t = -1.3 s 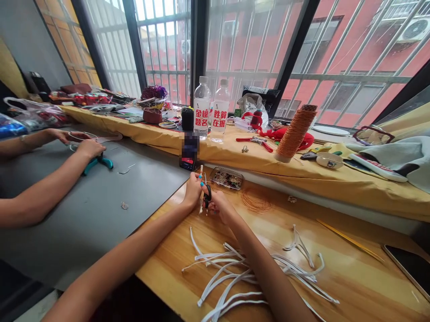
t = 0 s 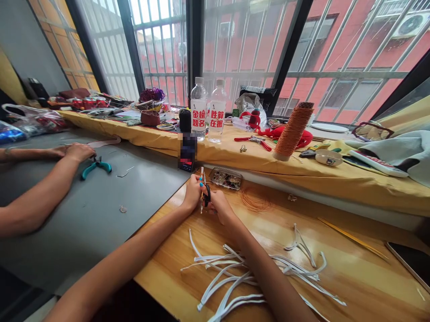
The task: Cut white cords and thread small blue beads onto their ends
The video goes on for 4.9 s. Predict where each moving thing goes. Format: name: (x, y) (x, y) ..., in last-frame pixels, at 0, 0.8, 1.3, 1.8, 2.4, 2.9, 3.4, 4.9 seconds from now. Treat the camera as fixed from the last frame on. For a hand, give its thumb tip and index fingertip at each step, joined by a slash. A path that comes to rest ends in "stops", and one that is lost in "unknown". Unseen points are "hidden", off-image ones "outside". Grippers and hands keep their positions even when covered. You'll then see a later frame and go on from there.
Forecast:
black-handled scissors: (206, 192) (208, 191) (207, 191) (208, 190) (208, 191) (209, 192) (208, 189) (374, 253)
short white cord: (202, 185) (202, 185) (203, 178) (204, 177) (205, 177) (204, 177) (205, 177) (209, 178)
right hand: (201, 184)/(205, 199) (203, 184)/(206, 197) (204, 184)/(203, 201) (207, 183)/(205, 199) (205, 184)/(205, 199) (205, 186)/(206, 200) (207, 183)/(206, 198) (344, 248)/(347, 251)

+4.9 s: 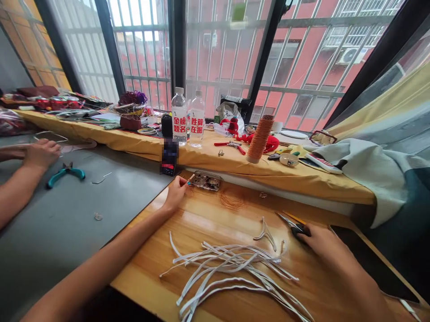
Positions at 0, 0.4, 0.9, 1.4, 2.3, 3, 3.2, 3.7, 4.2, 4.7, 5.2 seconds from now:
black-handled scissors: (296, 226) (316, 259) stops
yellow tweezers: (295, 218) (295, 218) (295, 218) hidden hidden hidden hidden hidden hidden (260, 230) (243, 230)
short white cord: (189, 181) (197, 184) (239, 220) (238, 214) (233, 214) (231, 212) stops
left hand: (188, 183)/(186, 184) (196, 188)/(194, 188) (243, 219)/(238, 219) (242, 220)/(236, 215) (236, 217)/(233, 218) (231, 215)/(233, 213) (231, 213)/(233, 212) (231, 214)/(230, 213) (232, 212)/(231, 210) (237, 212)/(232, 208) (238, 214)/(231, 206)
right hand: (298, 232)/(301, 234) (317, 226)/(308, 217) (312, 219)/(313, 224) (295, 213)/(302, 192) (272, 221)/(266, 202) (300, 223)/(291, 210) (344, 243)/(348, 242) (338, 243)/(338, 242) (330, 230)/(333, 221) (260, 227)/(255, 222) (251, 238)/(240, 221)

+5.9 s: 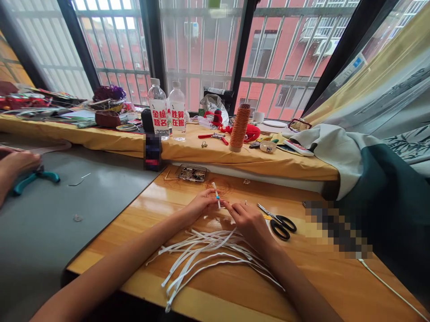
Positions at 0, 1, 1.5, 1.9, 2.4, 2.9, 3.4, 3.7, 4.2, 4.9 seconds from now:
yellow tweezers: (267, 219) (265, 217) (264, 219) (264, 223) (262, 221) (233, 207) (229, 209) (228, 210) (227, 215) (231, 215)
short white cord: (217, 196) (218, 196) (218, 196) (218, 196) (219, 198) (223, 199) (221, 203) (224, 199) (224, 201) (230, 204)
left hand: (222, 198)/(220, 193) (223, 200)/(222, 193) (223, 200)/(221, 193) (222, 199)/(221, 193) (225, 202)/(222, 195) (224, 199)/(222, 210) (226, 205)/(219, 212) (225, 207)/(221, 209) (225, 210)/(223, 209) (226, 216)/(227, 211)
right hand: (233, 214)/(224, 202) (232, 214)/(223, 203) (231, 214)/(222, 204) (230, 213)/(225, 209) (230, 216)/(223, 209) (238, 211)/(232, 207) (233, 213)/(229, 213) (232, 215)/(228, 214) (233, 220)/(229, 222) (231, 218)/(227, 225)

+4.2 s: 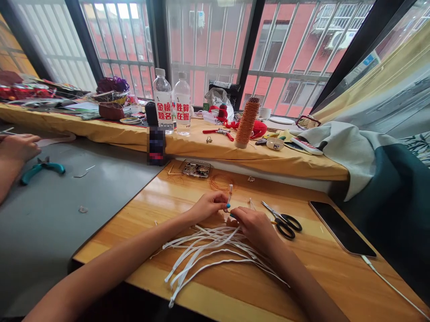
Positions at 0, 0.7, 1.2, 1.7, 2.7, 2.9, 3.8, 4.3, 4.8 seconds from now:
yellow tweezers: (232, 212) (236, 213) (238, 214) (240, 216) (238, 212) (236, 205) stops
short white cord: (229, 198) (235, 201) (230, 210) (231, 204) (227, 202) (225, 194) (225, 200) (225, 197) (228, 198)
right hand: (237, 217)/(233, 219) (236, 216)/(231, 222) (233, 217)/(231, 222) (233, 212)/(238, 223) (237, 215)/(235, 212) (239, 214)/(236, 205) stops

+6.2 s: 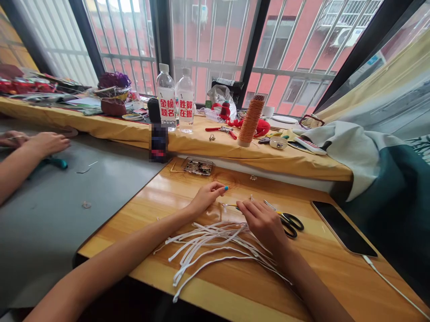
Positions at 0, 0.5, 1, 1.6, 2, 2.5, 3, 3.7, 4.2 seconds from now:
yellow tweezers: (234, 207) (235, 206) (242, 202) (232, 211) (231, 215) (230, 210) (232, 204) (231, 209) (229, 210)
left hand: (225, 188)/(225, 191) (222, 189)/(210, 211) (230, 197)/(227, 224) (227, 196)/(225, 194) (226, 193)/(224, 192) (224, 194)/(224, 192) (224, 197)/(225, 196) (223, 198)/(227, 198) (223, 200)/(228, 200)
right hand: (243, 209)/(237, 204) (242, 208)/(238, 208) (246, 206)/(242, 203) (237, 213)/(235, 211) (235, 219)/(233, 218) (232, 214)/(229, 211) (237, 210)/(233, 207) (234, 213)/(234, 215) (237, 215)/(224, 205)

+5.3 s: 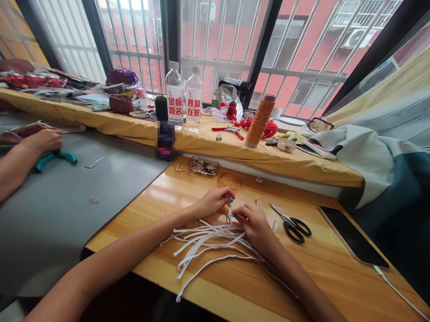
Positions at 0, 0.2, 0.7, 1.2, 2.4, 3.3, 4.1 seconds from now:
yellow tweezers: (236, 216) (235, 208) (252, 215) (257, 206) (253, 215) (251, 217) (255, 213)
short white cord: (230, 212) (231, 211) (227, 195) (246, 206) (239, 209) (237, 211) (239, 199)
left hand: (231, 200)/(234, 200) (230, 199)/(233, 198) (226, 188)/(227, 188) (239, 216)/(249, 212) (237, 198)/(240, 194) (238, 194)/(240, 191) (248, 210)/(242, 218)
right hand: (239, 216)/(231, 216) (241, 215)/(231, 209) (254, 210)/(245, 200) (243, 203)/(244, 222) (238, 220)/(235, 219) (237, 222)/(237, 227) (241, 216)/(246, 224)

